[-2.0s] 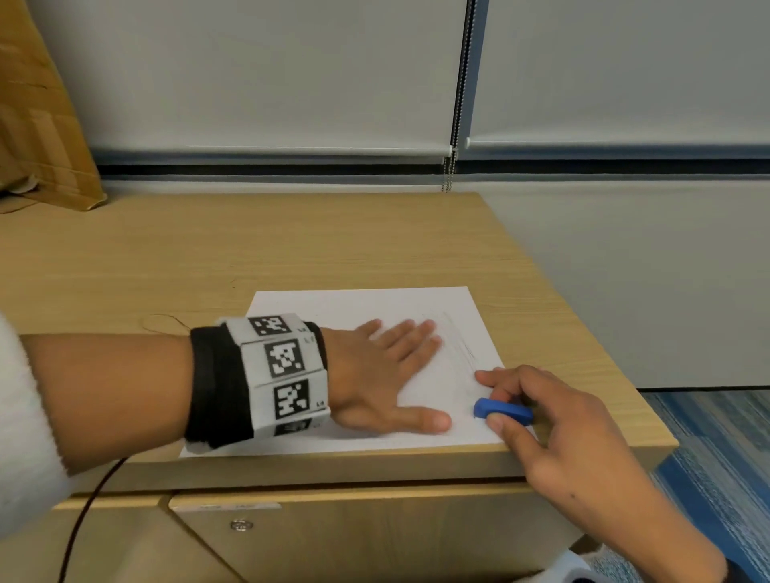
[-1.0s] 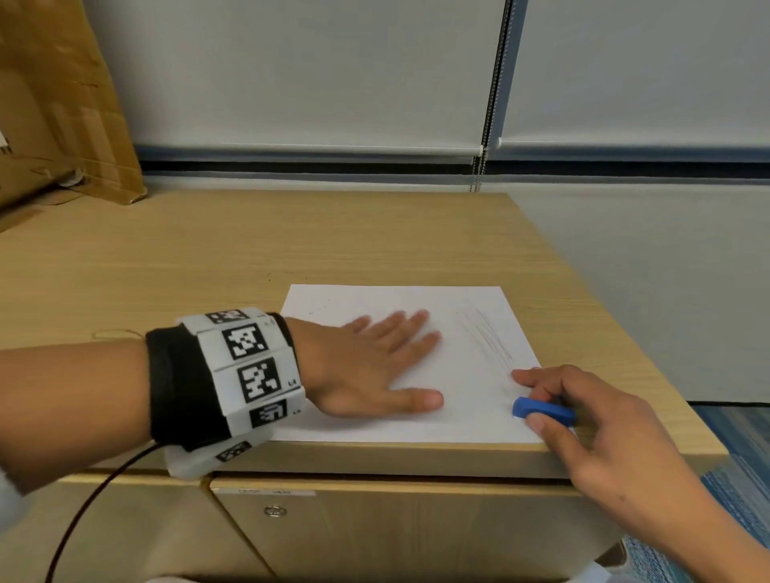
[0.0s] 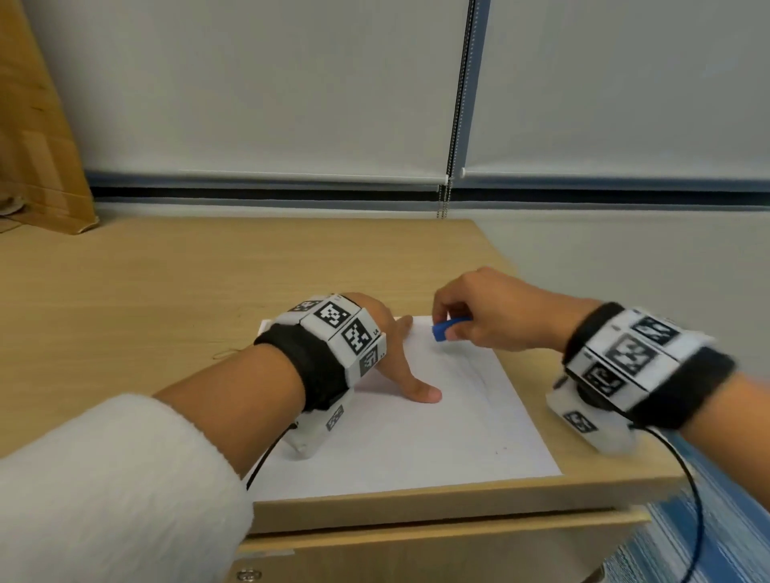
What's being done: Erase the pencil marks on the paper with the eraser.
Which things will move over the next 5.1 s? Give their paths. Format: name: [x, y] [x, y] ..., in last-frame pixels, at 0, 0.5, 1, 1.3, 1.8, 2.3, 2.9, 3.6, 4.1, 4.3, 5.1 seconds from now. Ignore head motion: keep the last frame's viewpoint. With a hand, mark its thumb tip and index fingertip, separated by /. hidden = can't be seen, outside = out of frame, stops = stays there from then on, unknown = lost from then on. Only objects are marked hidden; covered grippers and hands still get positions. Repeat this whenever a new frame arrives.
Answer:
blue eraser: [449, 328] [430, 324] [422, 321] [424, 325] [429, 333] [440, 352] [432, 332] [442, 346] [451, 330] [450, 322] [454, 340]
left hand: [438, 397]/[407, 315] [437, 400]/[412, 314] [436, 400]/[410, 314] [435, 401]/[409, 314] [436, 399]/[409, 314] [436, 401]/[410, 315] [435, 400]/[409, 314] [437, 397]/[425, 311] [439, 397]/[422, 314] [436, 394]/[423, 311] [434, 404]/[444, 318]
right hand: [445, 333]/[441, 330] [424, 324]/[424, 324] [419, 326]/[417, 321] [421, 331]/[419, 326] [428, 340]/[424, 335] [439, 353]/[433, 349] [430, 333]/[426, 329] [439, 345]/[433, 343] [444, 333]/[443, 332] [445, 328]/[444, 326] [449, 339]/[446, 337]

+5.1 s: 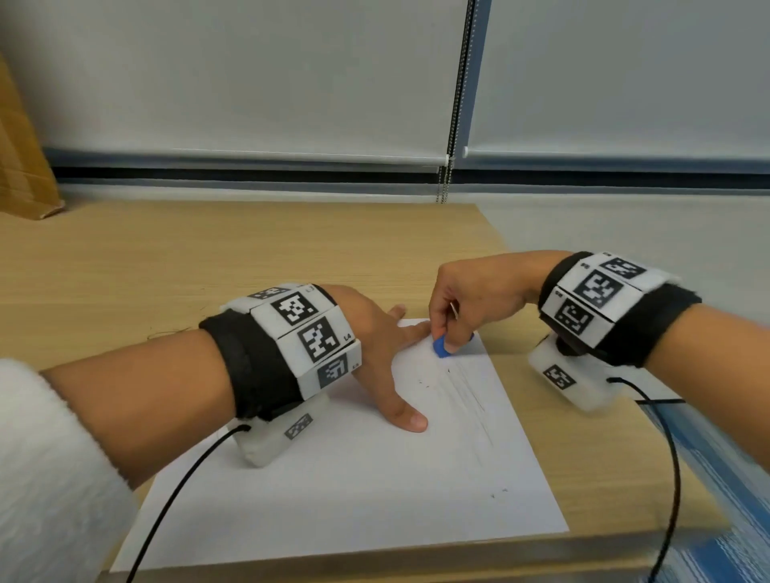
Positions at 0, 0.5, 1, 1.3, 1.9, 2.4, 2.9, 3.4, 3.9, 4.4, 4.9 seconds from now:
blue eraser: [446, 345] [433, 357] [455, 344] [454, 351] [435, 354] [462, 347] [463, 374] [457, 350] [470, 363] [453, 371] [462, 368]
right hand: [441, 345]/[437, 341] [426, 354]/[437, 351] [444, 348]/[456, 347] [446, 352]/[455, 349] [424, 353]/[440, 351] [447, 352]/[458, 351] [446, 378]/[447, 370] [458, 353]/[456, 349] [469, 364]/[467, 360] [448, 370]/[469, 369] [444, 370]/[470, 377]

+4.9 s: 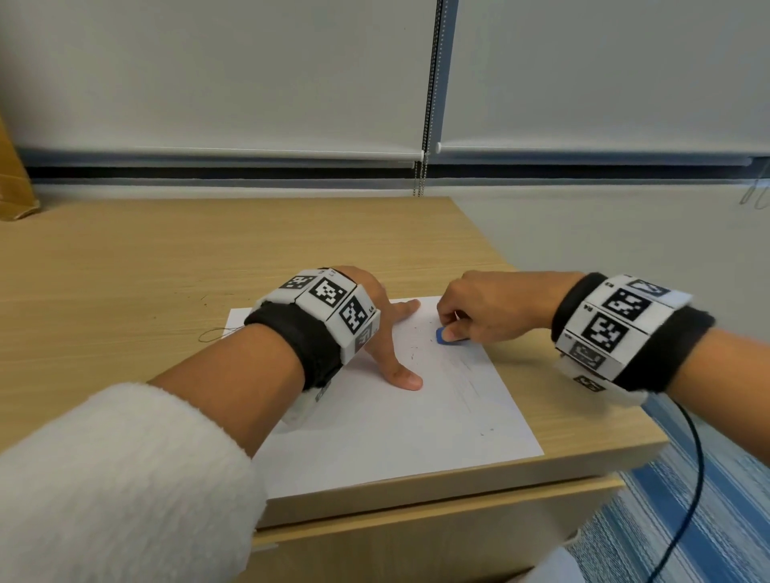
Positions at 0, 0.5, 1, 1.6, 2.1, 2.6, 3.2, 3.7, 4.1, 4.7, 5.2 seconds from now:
blue eraser: [450, 337] [457, 356] [462, 364] [460, 356] [472, 350] [465, 349] [441, 357] [433, 379] [450, 398] [452, 385] [473, 393]
left hand: [414, 384]/[417, 297] [417, 387]/[418, 298] [413, 386]/[417, 299] [413, 386]/[414, 298] [416, 386]/[416, 297] [418, 385]/[415, 296] [417, 403]/[412, 314] [415, 401]/[410, 310] [423, 404]/[427, 311] [430, 418]/[429, 316] [428, 418]/[425, 315]
right hand: [435, 339]/[457, 344] [436, 352]/[474, 352] [444, 359]/[486, 354] [447, 356]/[490, 351] [453, 353]/[490, 351] [446, 350]/[476, 351] [429, 355]/[458, 356] [427, 377]/[446, 376] [442, 393]/[454, 392] [442, 387]/[445, 372] [459, 390]/[470, 384]

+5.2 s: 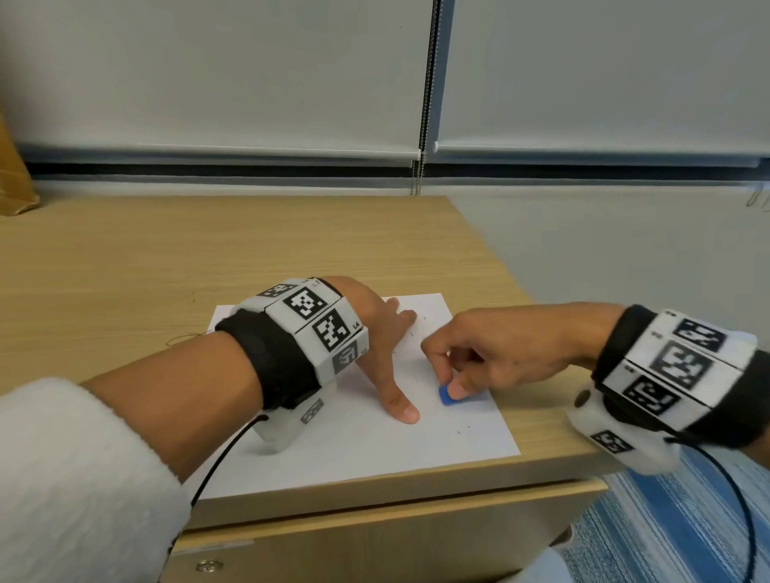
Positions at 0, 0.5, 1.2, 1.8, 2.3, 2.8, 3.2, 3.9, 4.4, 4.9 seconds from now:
blue eraser: [454, 393] [442, 373] [449, 367] [450, 359] [452, 353] [461, 358] [454, 350] [433, 326] [446, 332] [456, 348]
left hand: [408, 417]/[412, 314] [412, 419]/[418, 322] [410, 417]/[421, 320] [406, 411]/[425, 310] [412, 415]/[423, 312] [410, 418]/[418, 313] [428, 416]/[416, 312] [430, 406]/[400, 309] [430, 411]/[401, 313] [426, 415]/[410, 307]
right hand: [440, 390]/[451, 384] [429, 373]/[437, 369] [438, 367]/[448, 365] [441, 358]/[452, 354] [444, 352]/[454, 352] [447, 354]/[458, 351] [442, 353]/[457, 348] [417, 332]/[437, 327] [429, 337]/[448, 330] [437, 347]/[457, 342]

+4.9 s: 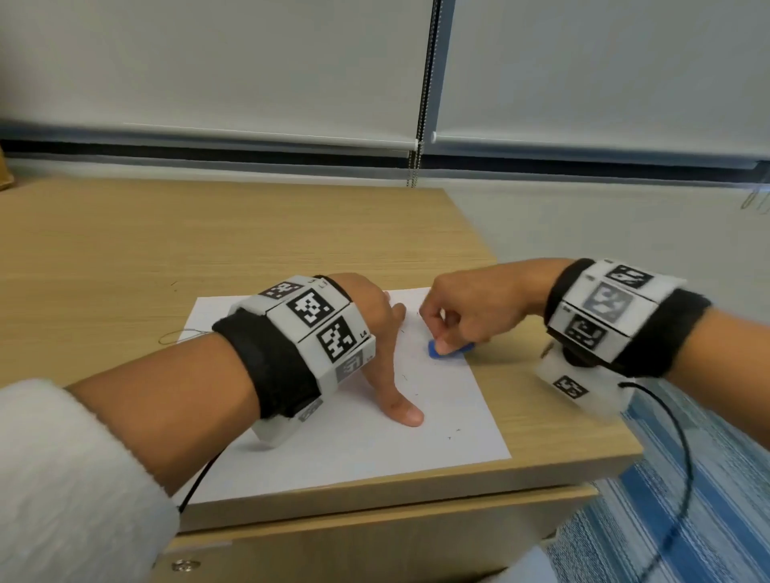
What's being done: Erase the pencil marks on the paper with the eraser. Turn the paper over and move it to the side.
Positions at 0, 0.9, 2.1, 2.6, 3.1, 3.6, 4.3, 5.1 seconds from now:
white sheet of paper: [322, 379] [322, 379] [322, 379] [322, 379] [322, 367] [298, 264] [284, 207] [298, 192]
blue eraser: [449, 347] [444, 324] [479, 281] [475, 286] stops
dark eraser dust: hidden hidden [425, 364] [425, 364] [408, 350] [389, 264] [343, 361] [343, 361]
left hand: [415, 417]/[402, 303] [415, 414]/[400, 300] [427, 416]/[386, 318] [302, 270]/[284, 231] [201, 300]/[187, 283] [162, 187]/[152, 195] [133, 120]/[112, 127] [134, 92]/[118, 99]
right hand: [429, 346]/[450, 341] [426, 328]/[449, 325] [477, 277]/[484, 284] [429, 303]/[421, 283] [430, 294]/[430, 276] [443, 193]/[441, 182] [443, 158]/[447, 161] [447, 126]/[454, 133]

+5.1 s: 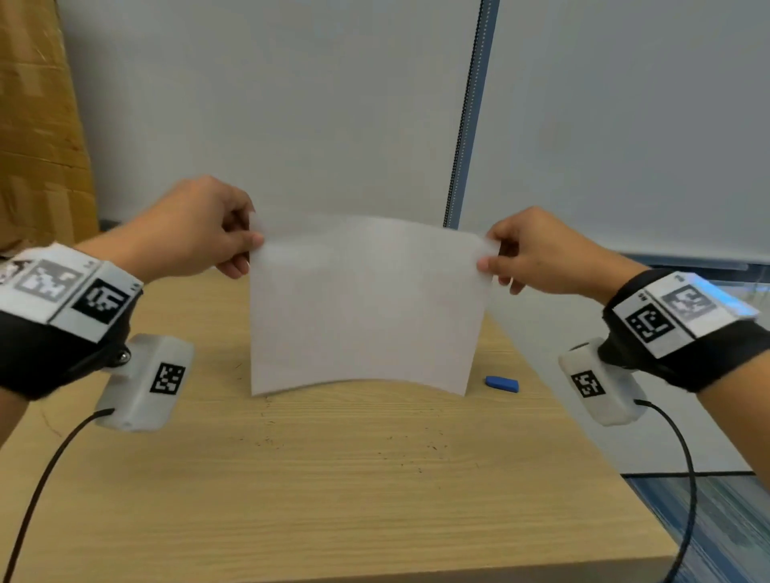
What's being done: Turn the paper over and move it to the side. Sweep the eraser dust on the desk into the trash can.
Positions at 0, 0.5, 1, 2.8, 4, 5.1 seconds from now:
white sheet of paper: [366, 302] [370, 294] [383, 272] [385, 316] stops
blue eraser: [502, 383] [502, 383] [482, 319] [425, 323] stops
left hand: [256, 230]/[245, 236] [260, 234]/[251, 236] [287, 213]/[279, 216] [232, 366]/[192, 344] [511, 406]/[456, 379] [311, 448]/[230, 418]
right hand: [481, 256]/[487, 261] [501, 336]/[505, 318] [486, 329]/[484, 327] [581, 476]/[581, 426] [576, 470]/[578, 429] [583, 476]/[573, 434]

